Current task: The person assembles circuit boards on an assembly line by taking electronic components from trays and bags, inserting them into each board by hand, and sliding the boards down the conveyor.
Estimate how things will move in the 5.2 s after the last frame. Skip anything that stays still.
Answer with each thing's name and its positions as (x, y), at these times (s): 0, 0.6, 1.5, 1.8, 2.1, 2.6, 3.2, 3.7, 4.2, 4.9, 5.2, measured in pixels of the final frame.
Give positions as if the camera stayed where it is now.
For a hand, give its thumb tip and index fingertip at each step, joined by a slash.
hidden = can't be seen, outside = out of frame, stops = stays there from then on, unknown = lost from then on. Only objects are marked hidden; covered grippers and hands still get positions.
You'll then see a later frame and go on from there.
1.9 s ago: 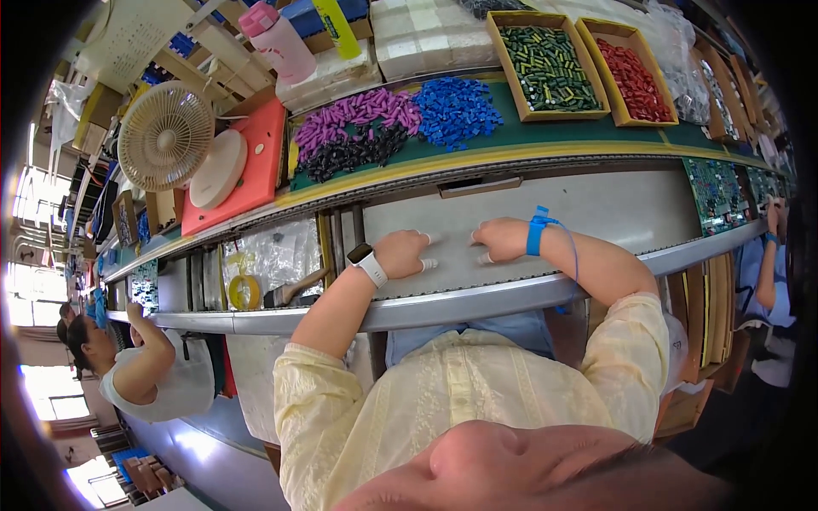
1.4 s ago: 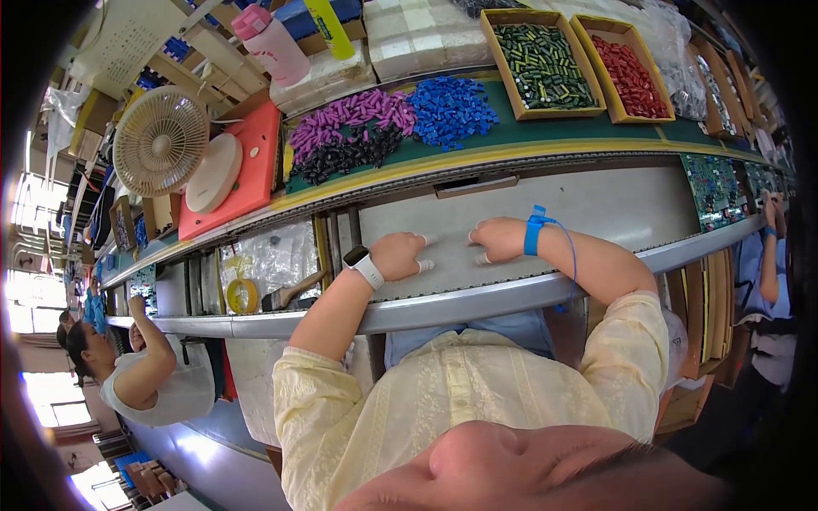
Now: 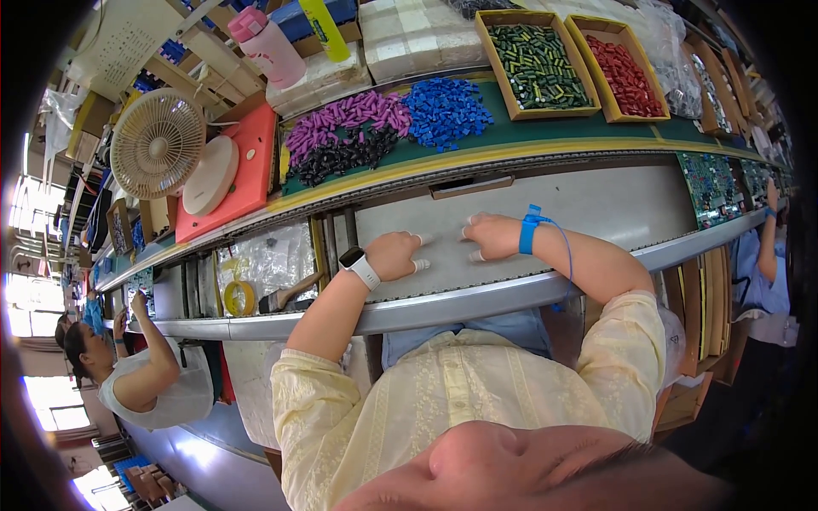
right hand: (475, 259)/(467, 241) (464, 233)/(455, 201) (461, 235)/(453, 205) (467, 242)/(456, 221) (474, 242)/(462, 220) (474, 248)/(466, 230) stops

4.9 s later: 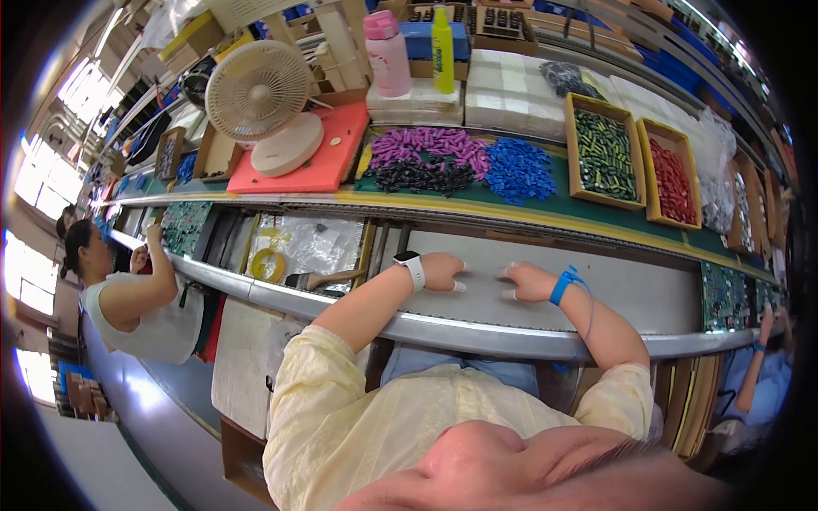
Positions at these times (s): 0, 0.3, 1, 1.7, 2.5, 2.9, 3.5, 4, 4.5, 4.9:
left hand: (462, 290)/(458, 274) (461, 289)/(466, 265) (462, 291)/(471, 265) (463, 292)/(471, 268) (459, 292)/(465, 269) (459, 291)/(461, 271) (340, 183)/(338, 178) (348, 177)/(341, 178) (281, 221)/(276, 217) (206, 270)/(197, 266)
right hand: (506, 296)/(500, 278) (503, 296)/(498, 278) (505, 297)/(500, 278) (505, 297)/(500, 278) (502, 298)/(502, 282) (501, 298)/(500, 282) (482, 292)/(478, 273) (484, 294)/(480, 276) (485, 296)/(482, 277) (488, 297)/(488, 282)

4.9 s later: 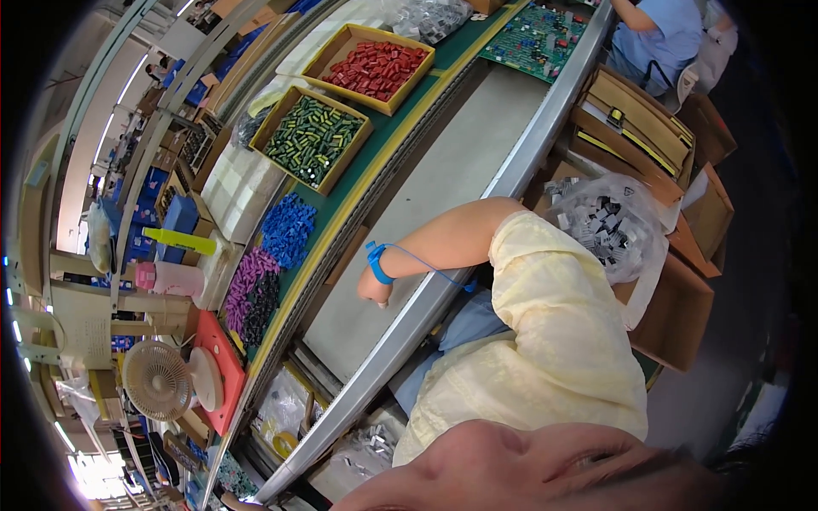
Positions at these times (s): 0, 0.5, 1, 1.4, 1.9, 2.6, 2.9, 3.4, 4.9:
green circuit board: (234, 475) (234, 475) (234, 475) (234, 475) (234, 475) (234, 475) (234, 475) (262, 442) (285, 416)
left hand: (271, 486)/(267, 491) (265, 484)/(257, 483) (311, 329)/(293, 309) (361, 325)/(350, 305) (370, 330)/(358, 300) (363, 326)/(351, 303) (339, 345)/(322, 326) (261, 452)/(253, 458) (284, 465)/(274, 461)
right hand: (387, 308)/(379, 298) (389, 307)/(377, 298) (394, 305)/(382, 296) (394, 310)/(378, 301) (389, 306)/(376, 297) (392, 310)/(374, 304) (394, 299)/(378, 292) (388, 289)/(377, 282) (382, 290)/(372, 280)

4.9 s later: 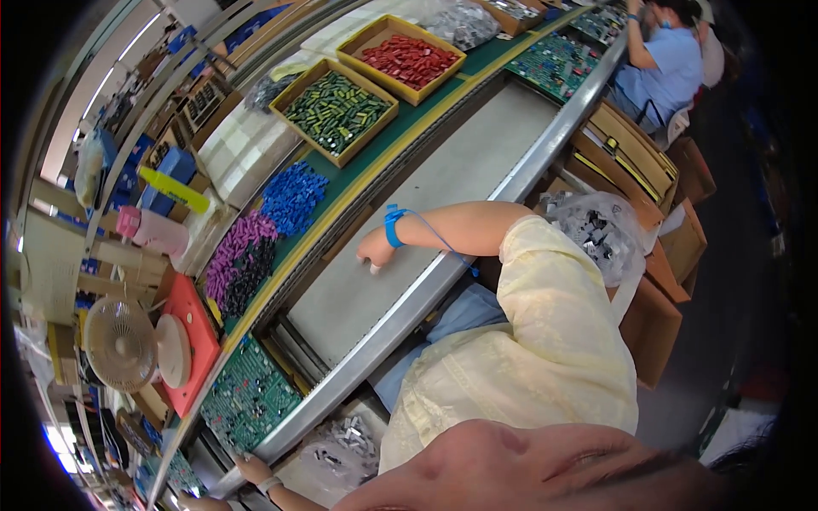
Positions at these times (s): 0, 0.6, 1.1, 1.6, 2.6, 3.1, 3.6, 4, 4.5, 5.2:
green circuit board: (249, 399) (292, 347) (311, 326) stops
small blue capacitor: hidden hidden (318, 206) (325, 202) (323, 284) (324, 283) (326, 283) (325, 283) (333, 287) (333, 287)
small blue capacitor: hidden hidden hidden (291, 219) (307, 285) (309, 286) (313, 286) (313, 286) (316, 290) (317, 292)
small blue capacitor: hidden hidden hidden hidden hidden hidden hidden hidden (314, 216) (308, 237)
left hand: (244, 452)/(233, 446) (286, 426)/(269, 411) (287, 267)/(282, 254) (300, 230)/(298, 226) (305, 288)/(303, 278) (312, 291)/(307, 283) (314, 292)/(310, 284) (313, 291)/(310, 283) (323, 290)/(320, 285) (323, 291)/(323, 289)
right hand: (376, 274)/(365, 263) (334, 205)/(324, 203) (323, 205)/(324, 202) (329, 203)/(328, 197) (335, 281)/(330, 282) (336, 279)/(330, 279) (337, 278)/(332, 279) (337, 279)/(331, 279) (316, 220)/(317, 212) (311, 240)/(312, 233)

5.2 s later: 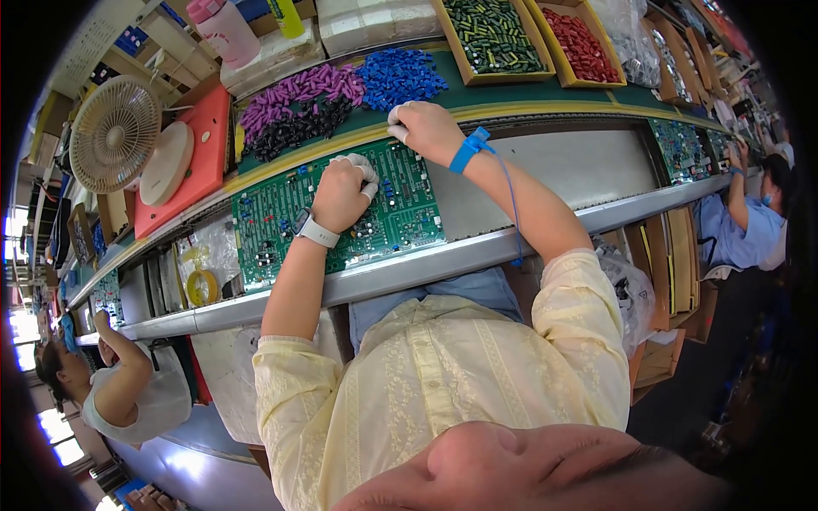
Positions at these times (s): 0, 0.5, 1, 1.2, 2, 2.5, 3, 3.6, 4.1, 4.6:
small blue capacitor: (391, 124) (384, 137) (384, 160) (384, 164) (382, 172) (382, 174) (383, 174) hidden hidden hidden
purple capacitor: hidden hidden hidden hidden hidden hidden hidden (292, 86) (315, 230) (350, 255)
left hand: (373, 185)/(373, 183) (377, 187)/(377, 183) (381, 188)/(378, 182) (380, 189)/(380, 181) (312, 98)/(306, 97) (316, 92)/(311, 92) (317, 87)/(309, 88) (292, 92)/(288, 87) (321, 235)/(316, 223) (353, 260)/(353, 250)
right hand: (392, 130)/(397, 123) (386, 143)/(387, 136) (392, 162)/(384, 157) (392, 166)/(385, 161) (389, 174)/(383, 172) (388, 176)/(382, 175) (390, 175)/(386, 174) (446, 104)/(434, 88) (568, 56)/(572, 45) (562, 54)/(561, 45)

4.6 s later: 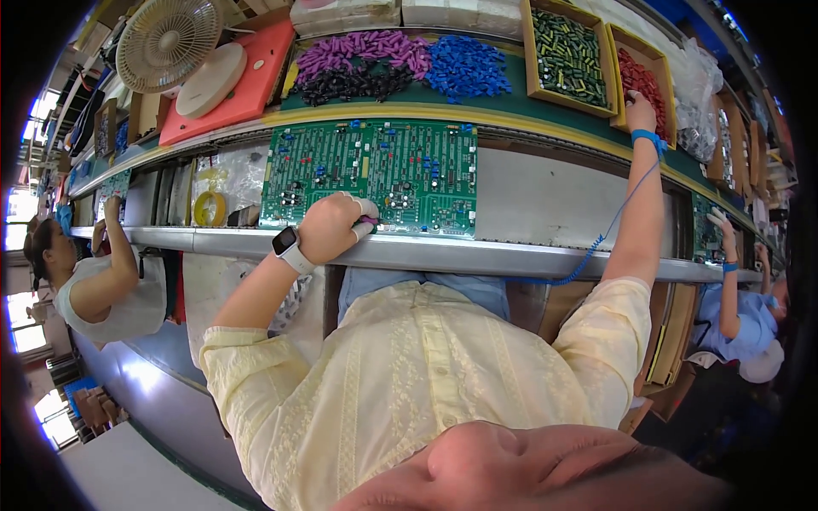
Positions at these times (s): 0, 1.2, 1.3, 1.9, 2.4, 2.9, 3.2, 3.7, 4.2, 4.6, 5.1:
red capacitor: (629, 97) (474, 218) stops
green and yellow capacitor: hidden hidden hidden hidden hidden hidden hidden hidden (545, 67) (501, 94) (467, 138)
left hand: (368, 225)/(371, 216) (391, 200)/(400, 184) (410, 174)/(417, 159) (418, 137)/(420, 128) (421, 144)/(425, 133) (417, 148)/(421, 136) (423, 153)/(427, 140) (417, 150)/(423, 136) (420, 149)/(425, 136) (427, 149)/(433, 131) (416, 150)/(424, 136)
right hand: (628, 99)/(630, 90) (480, 223)/(477, 215) (480, 220)/(478, 212) (511, 139)/(519, 124) (523, 68)/(530, 46) (612, 75)/(625, 79) (610, 80)/(613, 83) (537, 68)/(541, 59) (543, 73)/(545, 65) (505, 102)/(504, 91) (454, 153)/(449, 135)

